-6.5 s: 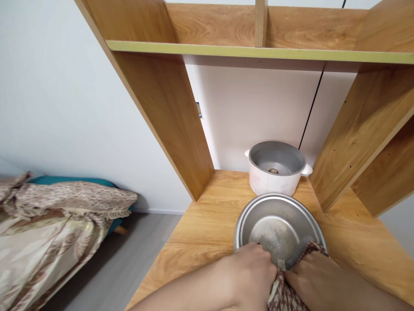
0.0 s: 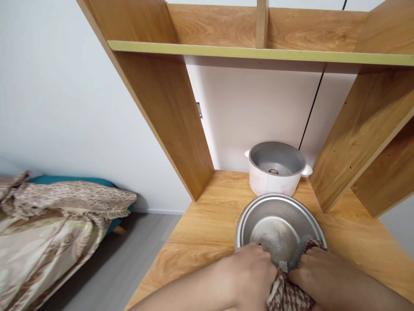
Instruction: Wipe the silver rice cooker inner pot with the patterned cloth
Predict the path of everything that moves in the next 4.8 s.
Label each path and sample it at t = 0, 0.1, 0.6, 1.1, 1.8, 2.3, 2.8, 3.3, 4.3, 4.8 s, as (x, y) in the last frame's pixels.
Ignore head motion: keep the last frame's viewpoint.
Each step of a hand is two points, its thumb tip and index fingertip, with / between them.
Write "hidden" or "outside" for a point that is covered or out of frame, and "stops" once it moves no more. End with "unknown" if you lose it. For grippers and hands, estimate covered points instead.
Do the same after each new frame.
left hand: outside/(258, 293) outside/(258, 293) (267, 296)/(263, 294) unknown
right hand: outside/(297, 297) (298, 310)/(295, 297) (288, 296)/(290, 293) (286, 299)/(290, 293) (287, 297)/(288, 290) (287, 300)/(289, 292) (289, 310)/(294, 303) (296, 310)/(293, 300) (287, 298)/(294, 293) (293, 301)/(296, 294)

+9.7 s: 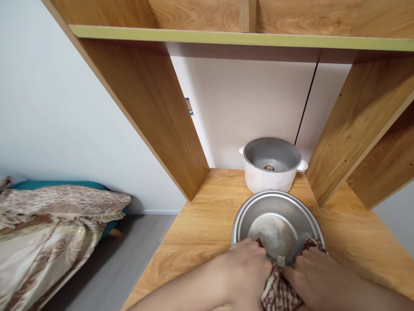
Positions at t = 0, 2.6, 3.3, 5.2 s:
left hand: outside/(251, 295) outside/(251, 293) (255, 310)/(251, 291) outside/(251, 291)
right hand: (283, 310)/(287, 285) (285, 300)/(288, 290) outside/(297, 296) (285, 294)/(291, 290)

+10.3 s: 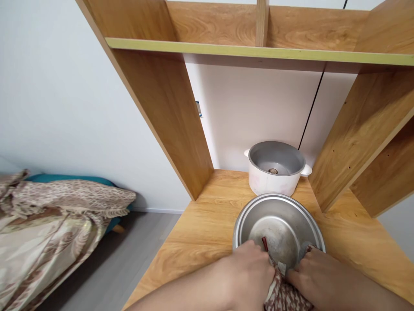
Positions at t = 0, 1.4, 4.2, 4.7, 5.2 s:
right hand: (291, 300)/(291, 296) (287, 310)/(297, 297) (287, 301)/(295, 296) (282, 302)/(284, 291) outside/(300, 299)

